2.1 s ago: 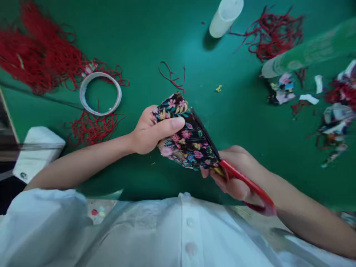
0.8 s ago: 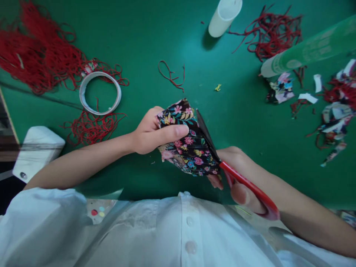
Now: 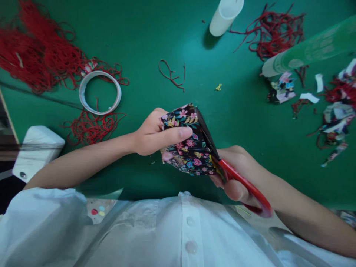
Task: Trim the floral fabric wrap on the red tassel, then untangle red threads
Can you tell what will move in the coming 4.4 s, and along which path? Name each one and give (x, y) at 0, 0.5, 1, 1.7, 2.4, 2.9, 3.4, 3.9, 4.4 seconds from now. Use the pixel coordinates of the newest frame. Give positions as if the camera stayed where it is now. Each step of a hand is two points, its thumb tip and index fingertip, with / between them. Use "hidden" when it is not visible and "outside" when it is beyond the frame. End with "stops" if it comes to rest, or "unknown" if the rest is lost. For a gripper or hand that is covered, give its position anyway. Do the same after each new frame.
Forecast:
left hand: (192, 133)/(169, 144) (190, 135)/(168, 142) (190, 130)/(176, 145) (191, 130)/(171, 140) (194, 131)/(178, 146) (190, 129)/(179, 144) (189, 125)/(180, 142) (194, 129)/(184, 142) (192, 127)/(180, 142)
right hand: (235, 200)/(217, 179) (229, 197)/(215, 178) unknown

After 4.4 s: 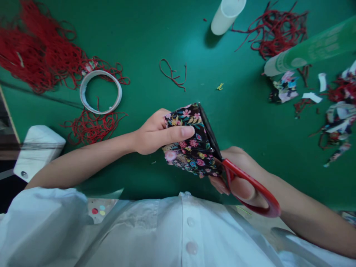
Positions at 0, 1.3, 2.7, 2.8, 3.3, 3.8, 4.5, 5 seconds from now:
red tassel wrapped in black floral fabric: (191, 143) (190, 141) (189, 142) (189, 142) (191, 144) (191, 146) (192, 150) (193, 150)
left hand: (194, 127)/(182, 142) (197, 125)/(181, 143) (193, 116)/(182, 138) (193, 118)/(183, 136) (187, 124)/(181, 139) (187, 125)/(179, 137) (197, 135)/(181, 146) (197, 136)/(185, 148)
right hand: (250, 201)/(216, 180) (244, 197)/(217, 179) (258, 198)/(217, 180) (256, 197)/(217, 180) unknown

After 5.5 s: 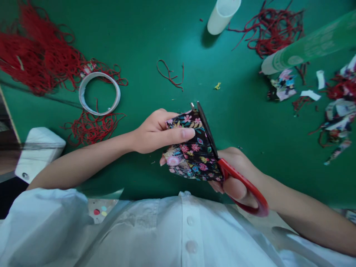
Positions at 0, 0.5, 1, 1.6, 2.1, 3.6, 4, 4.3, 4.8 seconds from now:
red tassel wrapped in black floral fabric: (191, 148) (191, 148) (192, 146) (192, 146) (192, 144) (195, 139) stops
scissors with red and yellow handles: (220, 162) (222, 162) (223, 163) (224, 164) (222, 161) (248, 145) (243, 140) (249, 145) (248, 141)
left hand: (193, 134)/(182, 147) (190, 134)/(182, 146) (188, 131)/(181, 144) (186, 129)/(181, 143) (184, 128)/(181, 141) (197, 126)/(202, 117) (196, 127)/(204, 115) (196, 130)/(212, 105) (196, 129)/(198, 115)

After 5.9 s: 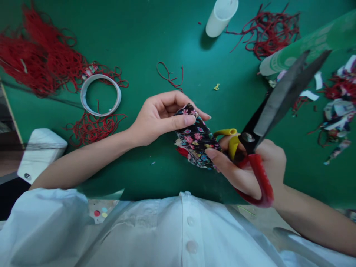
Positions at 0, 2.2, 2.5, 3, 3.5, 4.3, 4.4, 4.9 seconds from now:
red tassel wrapped in black floral fabric: (196, 139) (194, 117) (189, 144) (184, 150) (182, 135) (180, 133) (180, 136) (181, 145)
scissors with red and yellow handles: (249, 142) (276, 120) (274, 113) (269, 123) (247, 122) (240, 121) (249, 125) (231, 139)
left hand: (198, 119)/(193, 114) (185, 92)/(193, 108) (204, 131)/(178, 139) (205, 149)/(182, 148) (201, 129)/(197, 127) (199, 119)/(198, 122) (205, 126)/(200, 129) (208, 149)/(193, 149)
right hand: (200, 145)/(224, 158) (225, 133)/(228, 148) (229, 132)/(218, 136) (209, 138)/(221, 149) (218, 140)/(213, 148) (211, 135)/(252, 140) (214, 132)/(239, 138) (196, 144)/(210, 146)

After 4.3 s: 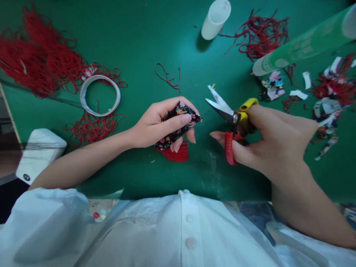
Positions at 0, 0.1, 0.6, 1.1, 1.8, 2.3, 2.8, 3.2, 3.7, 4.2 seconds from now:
red tassel wrapped in black floral fabric: (178, 131) (178, 134) (179, 143) stops
scissors with red and yellow handles: (235, 119) (243, 123) (226, 136) (226, 139) (223, 136) (254, 116) hidden (325, 122) (219, 138) (226, 136)
left hand: (195, 117)/(195, 121) (201, 123)/(196, 128) (204, 146)/(191, 146) (203, 146)/(192, 147) (200, 142)/(191, 146) (198, 143)/(193, 145) (198, 140)/(193, 143) (199, 134)/(193, 138) (198, 140)/(190, 145) (197, 143)/(189, 146)
right hand: (208, 133)/(246, 137) (210, 130)/(234, 135) (194, 142)/(207, 144) (198, 137)/(208, 145) (195, 140)/(208, 145) (223, 119)/(217, 128) unknown

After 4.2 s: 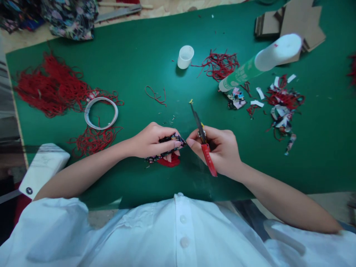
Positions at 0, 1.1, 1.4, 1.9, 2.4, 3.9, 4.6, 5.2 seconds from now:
red tassel wrapped in black floral fabric: (167, 148) (167, 150) (167, 150) (168, 149) (167, 141) (165, 144) stops
scissors with red and yellow handles: (204, 139) (202, 141) (202, 141) (205, 141) (206, 131) (204, 141) stops
left hand: (182, 146)/(177, 150) (183, 149)/(178, 154) (182, 148)/(178, 153) (182, 147)/(177, 150) (178, 132)/(175, 134) (181, 137)/(178, 141) (181, 137)/(179, 141) (181, 140)/(179, 142)
right hand: (181, 143)/(193, 147) (179, 147)/(192, 152) (179, 150)/(190, 150) (181, 147)/(190, 150) (187, 142)/(205, 139) (190, 152)/(221, 148) (190, 150)/(223, 151) (191, 150)/(221, 152)

